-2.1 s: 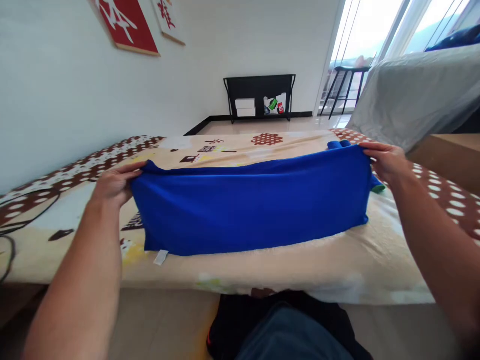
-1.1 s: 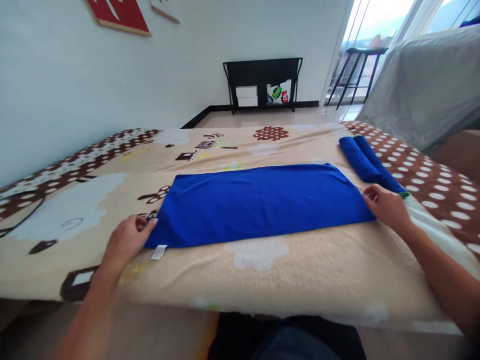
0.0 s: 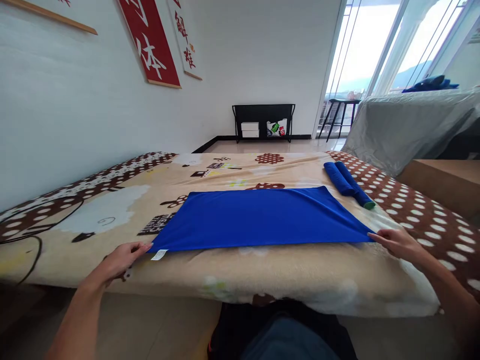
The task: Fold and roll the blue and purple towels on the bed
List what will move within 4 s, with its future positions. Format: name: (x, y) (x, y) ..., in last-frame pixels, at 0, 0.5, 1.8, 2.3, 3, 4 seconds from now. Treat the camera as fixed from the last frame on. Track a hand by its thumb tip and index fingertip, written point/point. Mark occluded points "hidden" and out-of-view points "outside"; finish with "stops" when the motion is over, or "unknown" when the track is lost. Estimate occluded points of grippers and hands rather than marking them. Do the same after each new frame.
blue towel: (259, 216) (261, 223) (261, 225) (263, 226) (262, 222) (261, 222)
left hand: (156, 242)/(146, 253) (149, 250)/(145, 253) (260, 198)/(261, 191) (206, 197)/(199, 194) (167, 261)/(164, 243) (255, 191)/(256, 193)
right hand: (368, 236)/(384, 247) (379, 248)/(389, 254) (268, 201)/(269, 194) (324, 197)/(327, 191) (372, 257)/(367, 240) (270, 260)/(264, 250)

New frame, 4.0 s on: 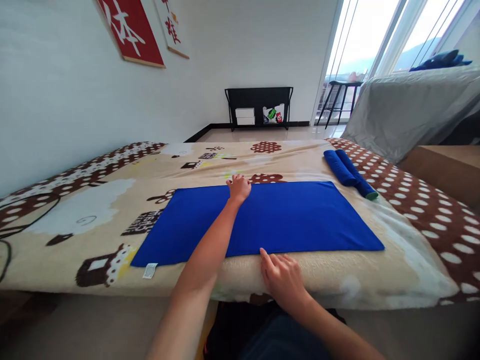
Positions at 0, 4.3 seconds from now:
blue towel: (257, 218) (266, 119)
left hand: (250, 184)/(251, 186) (186, 94)/(181, 92)
right hand: (267, 260)/(260, 249) (346, 78)/(353, 76)

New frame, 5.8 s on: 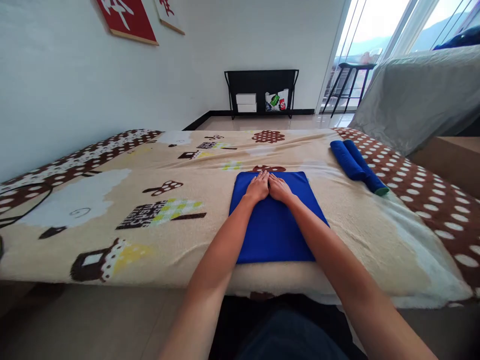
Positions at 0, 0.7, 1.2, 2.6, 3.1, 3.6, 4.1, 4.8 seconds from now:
left hand: (265, 183)/(268, 174) (271, 202)/(271, 190) (257, 265)/(259, 241) (220, 267)/(233, 262) (220, 267)/(232, 261) (220, 266)/(233, 261) (220, 266)/(232, 261) (218, 266)/(229, 259)
right hand: (262, 188)/(263, 179) (278, 195)/(277, 184) (308, 263)/(306, 241) (338, 266)/(331, 252) stops

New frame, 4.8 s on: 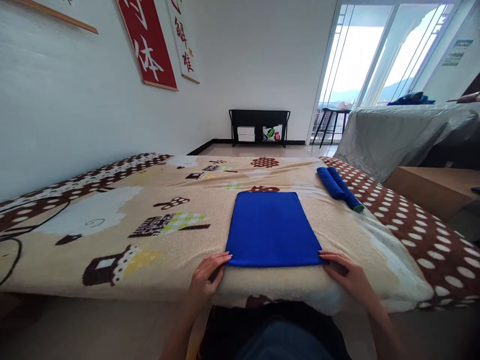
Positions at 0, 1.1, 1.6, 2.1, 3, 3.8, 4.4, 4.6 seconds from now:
left hand: (222, 267)/(232, 259) (216, 270)/(223, 264) (220, 260)/(226, 255) (219, 263)/(226, 264) (260, 273)/(269, 260) (246, 257)/(243, 259) (268, 259)/(272, 253) (261, 267)/(266, 261)
right hand: (325, 268)/(319, 258) (333, 272)/(326, 269) (324, 263)/(328, 268) (328, 270)/(321, 263) (286, 274)/(278, 258) (305, 258)/(305, 259) (278, 261)/(272, 261) (285, 267)/(276, 261)

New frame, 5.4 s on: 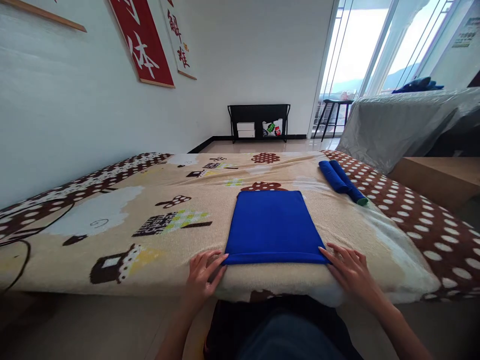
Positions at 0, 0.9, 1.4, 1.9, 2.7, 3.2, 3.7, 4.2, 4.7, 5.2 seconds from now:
left hand: (221, 266)/(229, 255) (221, 264)/(229, 256) (219, 267)/(226, 265) (228, 256)/(234, 247) (234, 255)/(238, 251) (227, 262)/(236, 255) (224, 256)/(228, 250) (234, 248)/(238, 239) (251, 255)/(255, 245) (237, 245)/(239, 242)
right hand: (330, 265)/(321, 249) (333, 265)/(324, 255) (342, 261)/(335, 257) (326, 250)/(320, 244) (324, 258)/(318, 246) (327, 259)/(322, 250) (332, 254)/(326, 248) (318, 246)/(311, 237) (300, 257)/(297, 241) (322, 246)/(318, 234)

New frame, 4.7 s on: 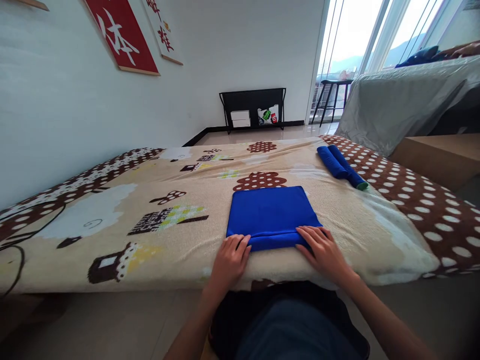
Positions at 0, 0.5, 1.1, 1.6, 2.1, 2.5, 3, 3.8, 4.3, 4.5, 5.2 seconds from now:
left hand: (249, 247)/(252, 237) (233, 238)/(236, 234) (227, 250)/(234, 240) (224, 240)/(230, 234) (254, 245)/(259, 231) (266, 253)/(281, 239) (242, 244)/(248, 232) (225, 243)/(231, 231) (233, 240)/(241, 228) (231, 235)/(238, 227) (244, 235)/(247, 226)
right hand: (299, 246)/(295, 230) (320, 234)/(316, 222) (326, 241)/(318, 228) (323, 229)/(317, 223) (291, 246)/(281, 229) (290, 251)/(279, 237) (301, 238)/(299, 226) (319, 235)/(314, 220) (317, 230)/(307, 220) (315, 225)/(305, 217) (296, 231)/(293, 218)

